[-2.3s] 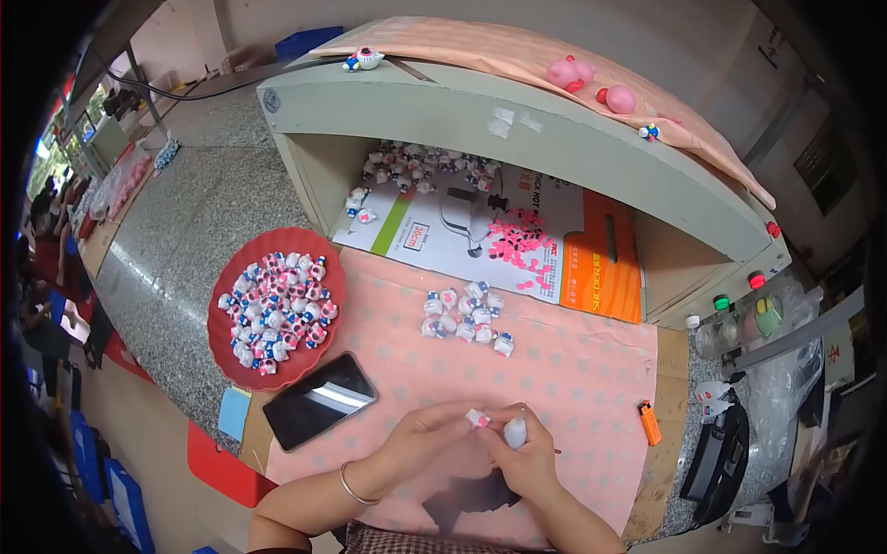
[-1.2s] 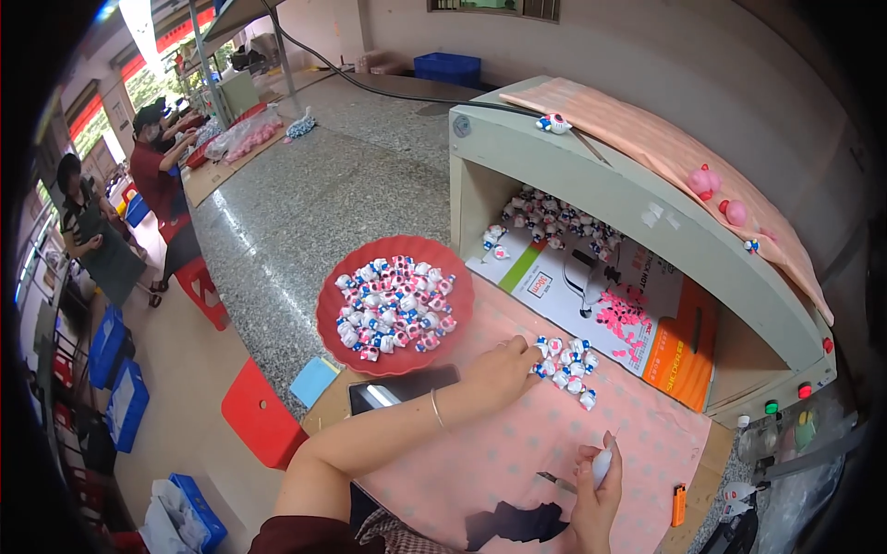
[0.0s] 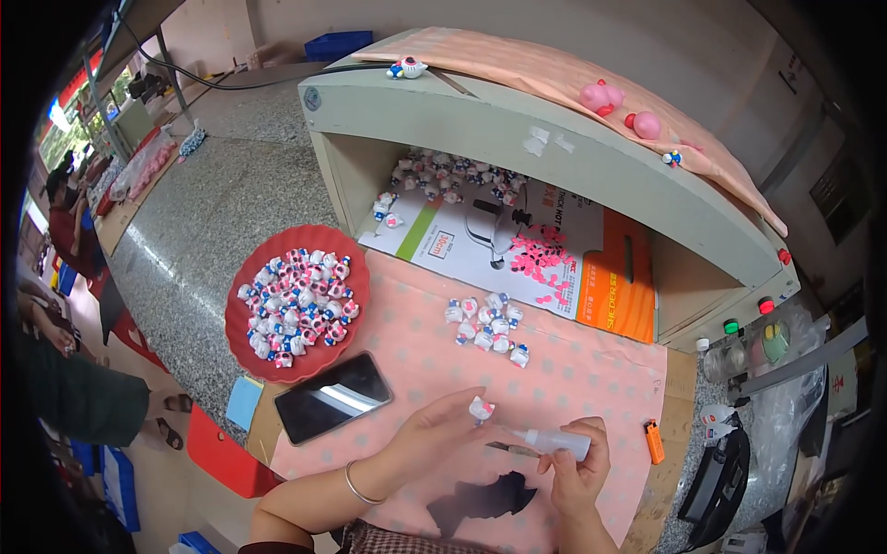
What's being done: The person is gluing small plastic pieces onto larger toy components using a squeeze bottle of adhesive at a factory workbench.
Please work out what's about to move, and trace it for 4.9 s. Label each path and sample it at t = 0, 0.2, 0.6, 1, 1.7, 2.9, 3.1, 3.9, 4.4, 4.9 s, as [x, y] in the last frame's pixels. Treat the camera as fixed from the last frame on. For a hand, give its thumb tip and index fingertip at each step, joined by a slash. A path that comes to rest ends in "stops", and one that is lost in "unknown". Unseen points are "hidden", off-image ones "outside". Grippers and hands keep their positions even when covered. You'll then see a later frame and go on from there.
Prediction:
translucent glue squeeze bottle: [557, 443] [555, 439] [549, 432] [550, 434] [552, 440] [538, 441] [537, 442] [590, 409] [537, 302] [581, 399]
right hand: [554, 447]/[567, 434] [550, 444]/[563, 431] [546, 436]/[558, 424] [546, 438]/[559, 426] [549, 443]/[561, 431] [534, 443]/[548, 434] [534, 444]/[548, 435] [578, 412]/[591, 403] [538, 311]/[541, 296] [548, 399]/[551, 388]

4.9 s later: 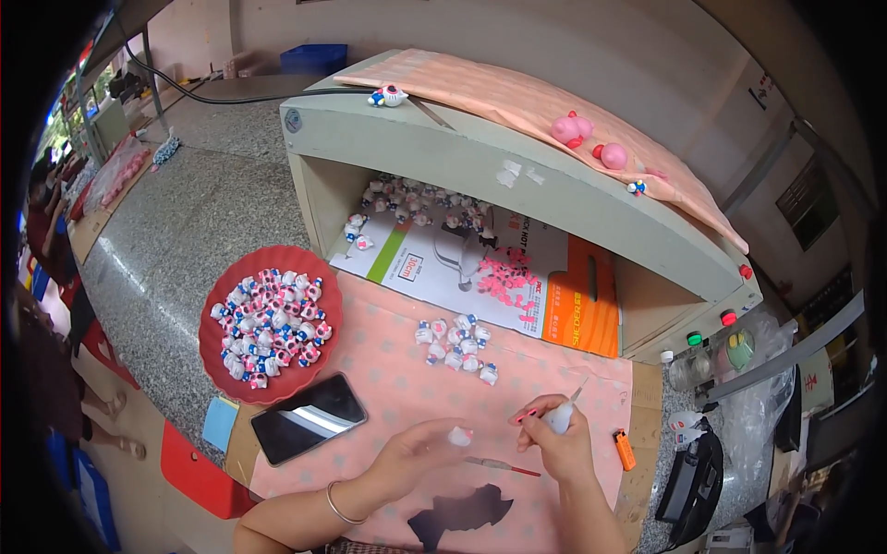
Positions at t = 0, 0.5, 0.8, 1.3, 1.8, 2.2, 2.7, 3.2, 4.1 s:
translucent glue squeeze bottle: [559, 417] [534, 459] [519, 447] [515, 447] [515, 444] [502, 456] [506, 453] [537, 448] [555, 464]
white cat figurine: [459, 436] [474, 441] [477, 440] [478, 443] [479, 435] [465, 446] hidden hidden hidden
white cat figurine: [423, 332] [423, 332] [423, 332] [423, 332] [423, 332] [423, 332] [423, 332] [426, 334] [457, 439]
small pink plastic piece: [524, 417] [493, 451] [480, 444] [484, 444] [483, 439] [469, 448] hidden hidden hidden
left hand: [455, 452]/[461, 426] [470, 458]/[474, 429] [469, 456]/[475, 430] [470, 454]/[481, 434] [471, 443]/[481, 426] [454, 452]/[466, 436] [328, 381]/[344, 361] [439, 362]/[443, 338] [457, 463]/[467, 434]
right hand: [528, 418]/[530, 408] [502, 458]/[505, 452] [486, 453]/[490, 446] [482, 453]/[490, 438] [484, 448]/[490, 439] [472, 457]/[478, 449] [482, 457]/[494, 433] [521, 459]/[528, 431] [552, 472]/[563, 451]

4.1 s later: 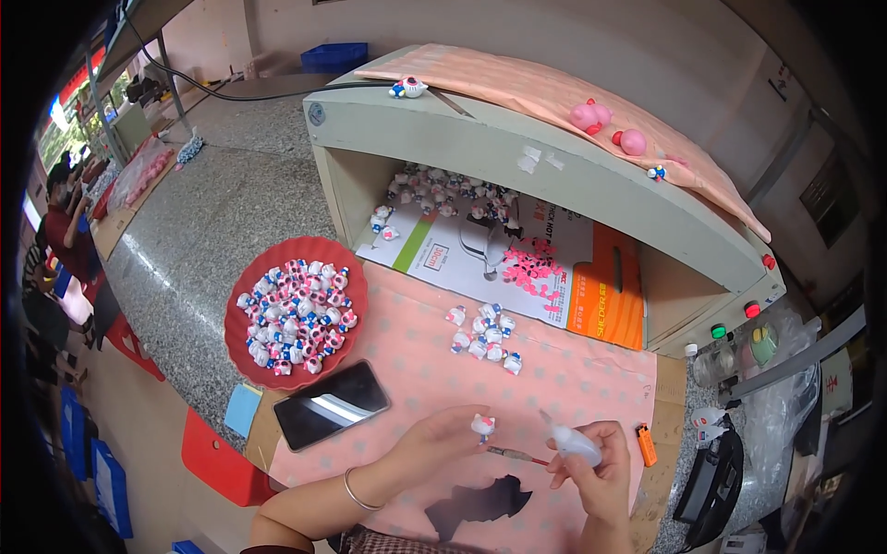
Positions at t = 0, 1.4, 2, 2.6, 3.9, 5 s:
translucent glue squeeze bottle: [572, 443] [562, 435] [559, 440] [553, 442] [572, 421] [562, 410]
left hand: [476, 439]/[488, 412] [491, 424]/[501, 401] [488, 422]/[495, 396] [483, 431]/[490, 405] [482, 429]/[488, 403] [466, 423]/[474, 399]
right hand: [569, 451]/[581, 431] [558, 440]/[569, 429] [553, 445]/[564, 434] [547, 449]/[559, 435] [572, 425]/[581, 419] [528, 406]/[530, 402]

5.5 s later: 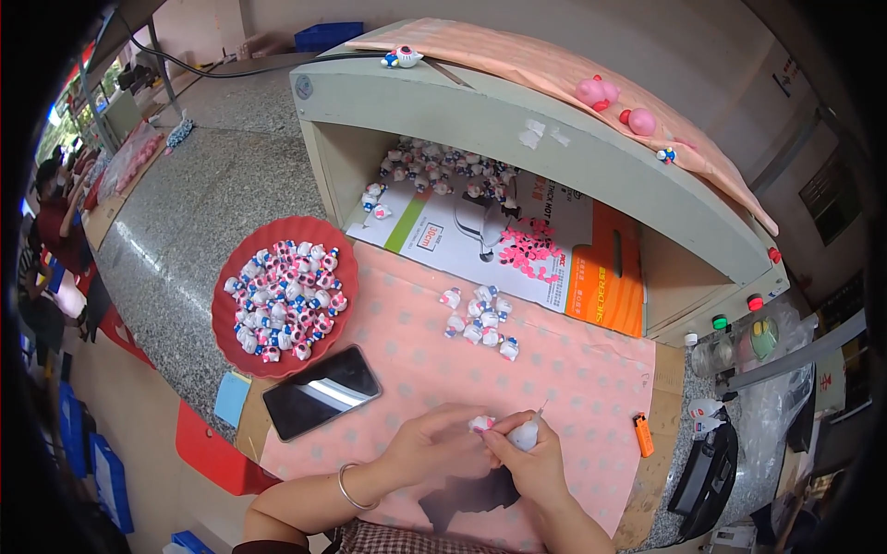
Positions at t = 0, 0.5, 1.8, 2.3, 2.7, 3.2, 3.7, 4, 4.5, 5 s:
translucent glue squeeze bottle: [524, 434] [532, 434] [516, 439] [552, 429] [579, 419] [584, 424] [556, 433] [547, 424] [547, 427] [550, 431]
white cat figurine: [480, 424] [485, 423] [461, 404] hidden hidden hidden hidden hidden hidden hidden
white cat figurine: [455, 325] [455, 325] [455, 325] [455, 325] [463, 336] [484, 408] [473, 403] stops
small pink plastic piece: [486, 427] [493, 425] [469, 408] hidden hidden hidden hidden hidden hidden hidden
left hand: [470, 441]/[481, 413] [475, 435]/[488, 413] [437, 408]/[447, 383] [447, 355]/[444, 327] [477, 355]/[480, 328] [489, 429]/[497, 401] [469, 418]/[478, 387] stops
right hand: [487, 436]/[494, 430] [493, 433]/[500, 425] [487, 436]/[495, 421] [533, 439]/[545, 406] [565, 428]/[584, 390] [575, 433]/[586, 416] [553, 438]/[560, 426] [542, 429]/[551, 416] [541, 432]/[553, 420] [542, 435]/[555, 424]

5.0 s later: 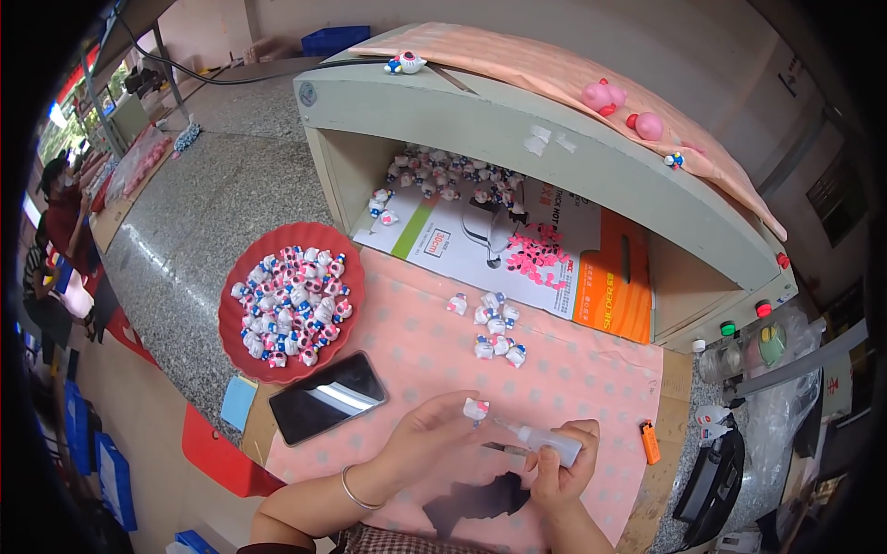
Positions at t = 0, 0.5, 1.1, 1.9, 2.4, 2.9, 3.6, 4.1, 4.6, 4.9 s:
translucent glue squeeze bottle: [552, 445] [542, 444] [527, 453] [524, 450] [515, 452] [527, 449] [584, 324] [557, 300] [575, 366] [554, 452]
white cat figurine: [475, 409] [471, 410] [463, 420] [457, 419] [451, 420] [455, 414] [463, 417] [463, 414] [463, 413] [479, 426]
left hand: [468, 426]/[477, 396] [465, 428]/[472, 397] [455, 438]/[462, 409] [451, 436]/[458, 405] [444, 436]/[452, 406] [450, 433]/[455, 401] [459, 437]/[464, 403] [456, 433]/[463, 399] [457, 433]/[464, 400] [474, 442]/[480, 411]
right hand: [543, 449]/[557, 437] [534, 448]/[546, 438] [519, 459]/[534, 446] [516, 456]/[531, 443] [509, 456]/[520, 447] [519, 455]/[533, 444] [572, 325]/[578, 320] [549, 306]/[558, 293] [553, 370]/[556, 364] [516, 450]/[518, 445]

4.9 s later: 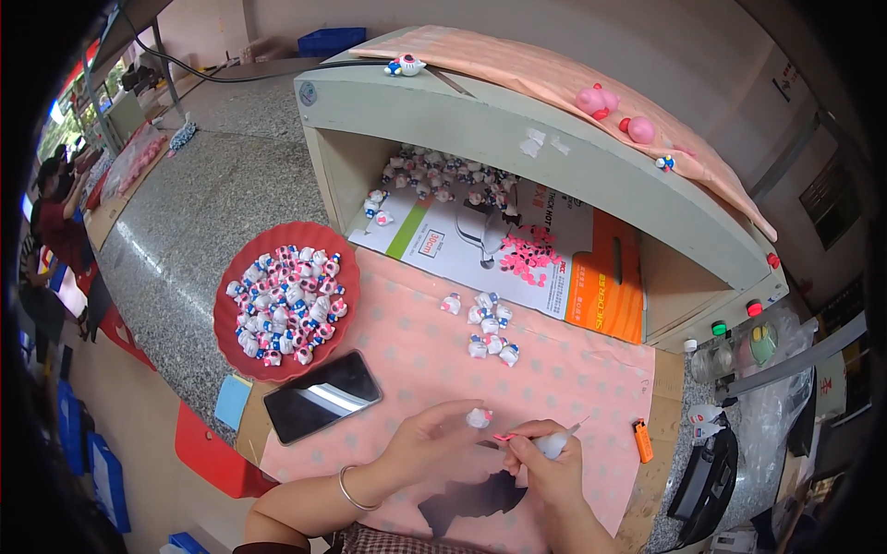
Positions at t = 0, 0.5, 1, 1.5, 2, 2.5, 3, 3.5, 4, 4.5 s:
translucent glue squeeze bottle: [553, 443] [523, 437] [523, 440] [526, 438] [519, 436] [488, 461] [512, 436] [523, 453] [460, 494] [534, 466]
white cat figurine: [478, 418] [479, 420] [487, 422] [490, 421] [483, 418] [430, 425] hidden hidden hidden hidden
white cat figurine: [450, 303] [450, 303] [450, 303] [450, 303] [450, 303] [450, 303] [450, 303] [440, 344] [470, 430] [467, 420]
small pink plastic piece: [503, 438] [484, 426] [493, 424] [495, 424] [488, 422] [437, 428] hidden hidden hidden hidden
left hand: [473, 434]/[479, 403] [472, 437]/[481, 406] [481, 433]/[489, 409] [478, 429]/[492, 410] [473, 426]/[486, 408] [412, 428]/[429, 405] [399, 386]/[400, 350] [421, 377]/[424, 361] [410, 475]/[427, 449] [441, 450]/[454, 418]
right hand: [515, 442]/[517, 437] [492, 433]/[493, 432] [493, 435]/[498, 423] [494, 433]/[505, 428] [487, 431]/[499, 426] [458, 449]/[464, 439] [494, 445]/[508, 417] [503, 461]/[521, 428] [439, 491]/[464, 456] [535, 474]/[546, 458]

